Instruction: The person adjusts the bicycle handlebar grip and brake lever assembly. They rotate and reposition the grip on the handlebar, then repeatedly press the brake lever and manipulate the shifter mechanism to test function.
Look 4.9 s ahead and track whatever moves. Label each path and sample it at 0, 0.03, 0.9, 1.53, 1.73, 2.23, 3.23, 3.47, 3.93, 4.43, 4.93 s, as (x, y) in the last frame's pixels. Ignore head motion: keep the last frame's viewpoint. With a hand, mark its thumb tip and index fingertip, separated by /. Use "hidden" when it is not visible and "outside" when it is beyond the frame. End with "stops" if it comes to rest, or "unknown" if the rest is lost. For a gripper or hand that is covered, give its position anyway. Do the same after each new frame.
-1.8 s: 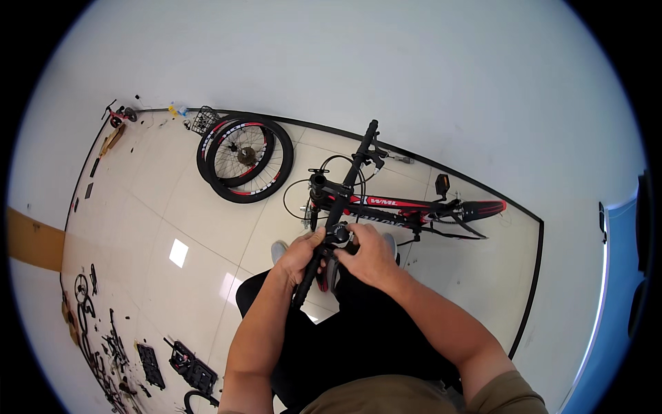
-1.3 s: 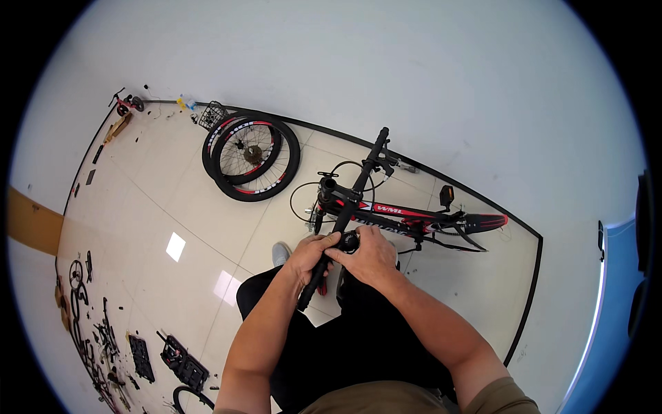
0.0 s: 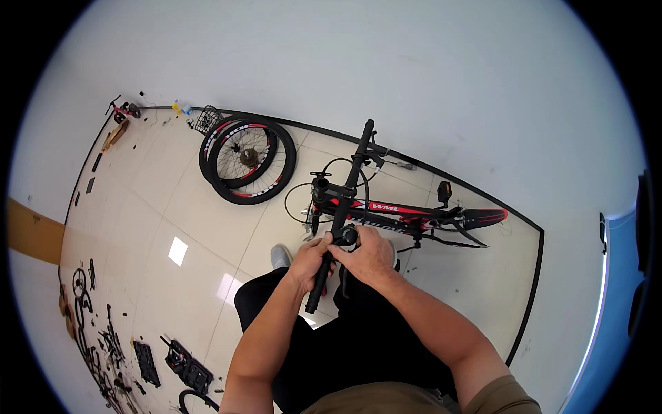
left hand: (329, 231)/(337, 246) (329, 232)/(337, 246) (327, 233)/(338, 246) (317, 229)/(332, 245) (315, 228)/(327, 245) stops
right hand: (333, 249)/(355, 234) (333, 249)/(355, 235) (354, 253)/(354, 234) (364, 229)/(359, 230) (360, 230)/(354, 232) (352, 229)/(341, 235) (346, 231)/(342, 233) stops

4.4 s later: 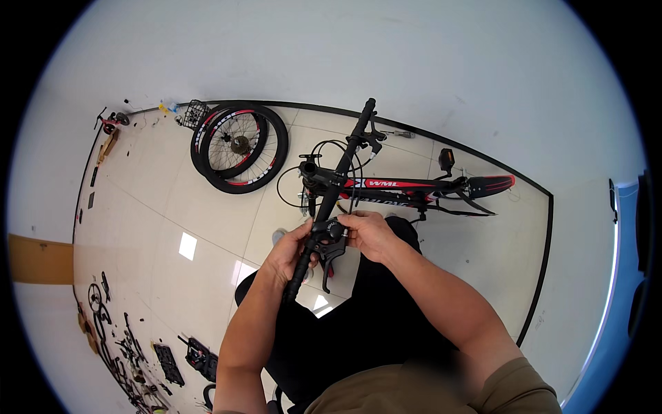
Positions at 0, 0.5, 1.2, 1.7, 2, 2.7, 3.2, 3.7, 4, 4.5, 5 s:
left hand: (307, 216)/(322, 233) (307, 216)/(321, 233) (313, 232)/(322, 232) (327, 244)/(336, 226) (336, 245)/(347, 218) (334, 239)/(346, 214) (335, 238)/(348, 214) (341, 234)/(353, 216) stops
right hand: (341, 215)/(338, 219) (341, 215)/(338, 219) (341, 215)/(339, 217) (355, 221)/(350, 216) (361, 218)/(355, 213) (375, 205)/(370, 205) (377, 201)/(372, 204) (376, 201)/(371, 205) (380, 197)/(371, 203) (371, 212)/(365, 212) (367, 218)/(361, 219)

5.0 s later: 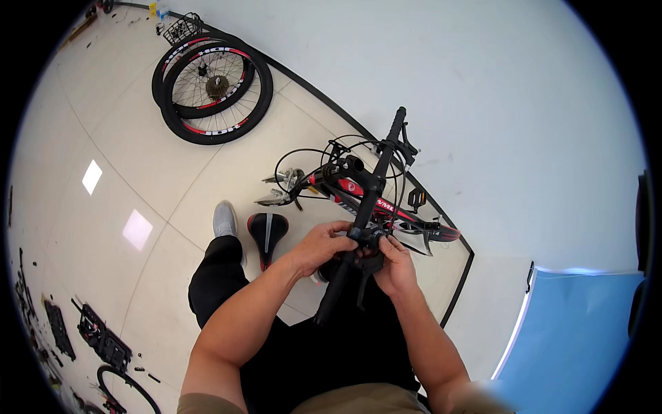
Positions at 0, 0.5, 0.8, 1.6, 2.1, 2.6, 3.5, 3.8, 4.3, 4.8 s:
black and red bicycle frame with handlebar: (374, 185) (375, 184) (373, 184) (374, 184) (375, 185) (374, 185) (373, 186) (373, 185) (373, 184) (355, 174)
left hand: (354, 245)/(361, 232) (356, 246)/(360, 230) (354, 254)/(360, 229) (357, 233)/(366, 234) (354, 230)/(365, 236) (354, 230)/(362, 240) (352, 230)/(359, 240) (347, 226)/(356, 239) (333, 227)/(339, 245) (327, 234)/(310, 207)
right hand: (382, 238)/(372, 235) (372, 251)/(365, 248) (366, 259)/(363, 255) (380, 242)/(380, 235) (362, 252)/(364, 250) (374, 268)/(374, 261) (391, 259)/(393, 253) (431, 264)/(432, 256) (409, 281)/(406, 273) (405, 286)/(401, 276)

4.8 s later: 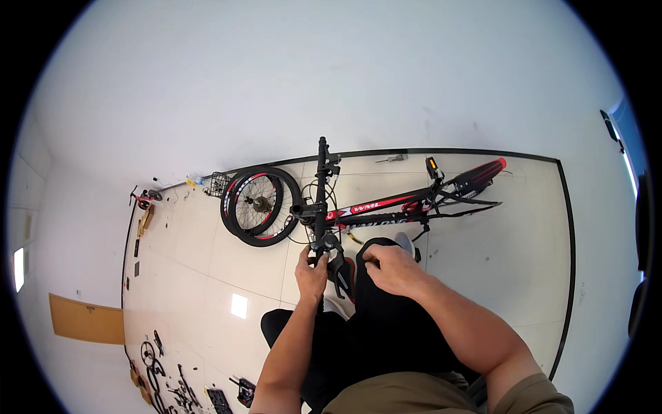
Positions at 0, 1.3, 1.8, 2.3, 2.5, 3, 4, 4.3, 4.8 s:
left hand: (326, 256)/(310, 246) (313, 249)/(313, 255) (314, 251)/(323, 253) (317, 252)/(329, 258) (317, 250)/(330, 256) (319, 252)/(330, 256) (323, 249)/(327, 249) (323, 252)/(316, 245) (323, 254)/(313, 248)

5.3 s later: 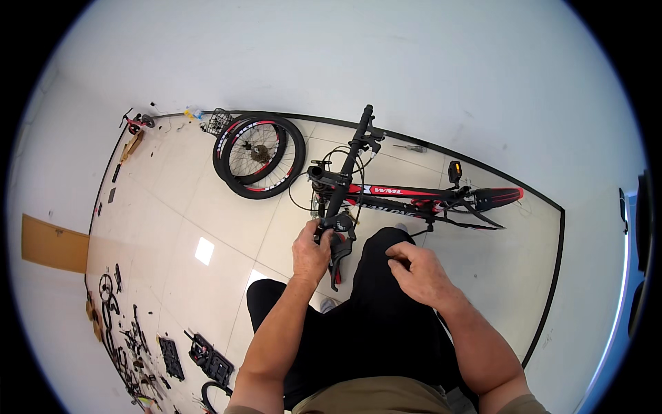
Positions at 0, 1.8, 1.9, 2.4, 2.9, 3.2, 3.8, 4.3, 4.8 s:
right hand: (393, 262)/(391, 254) (392, 263)/(390, 255) (391, 263)/(390, 255) (358, 251)/(361, 235) (357, 253)/(362, 236) (357, 253)/(361, 236) (358, 244)/(358, 236) (359, 245)/(355, 238) (355, 256)/(358, 238)

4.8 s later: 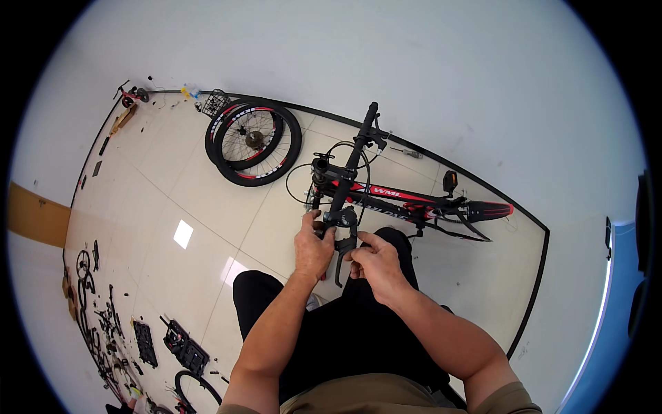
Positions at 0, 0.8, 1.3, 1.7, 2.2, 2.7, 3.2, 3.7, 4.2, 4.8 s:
left hand: (332, 228)/(322, 214) (330, 230)/(321, 212) (330, 230)/(323, 213) (327, 230)/(323, 214) (327, 225)/(326, 220) (321, 209)/(334, 221) (315, 207)/(328, 220) (315, 209)/(325, 220) (317, 208)/(333, 218) (321, 208)/(335, 221)
right hand: (354, 253)/(356, 236) (354, 250)/(357, 235) (354, 249)/(354, 235) (354, 248)/(353, 234) (355, 246)/(352, 234) (362, 240)/(359, 228) (415, 235)/(409, 224) (398, 232)/(392, 222) (346, 260)/(342, 243) (338, 265)/(346, 237)

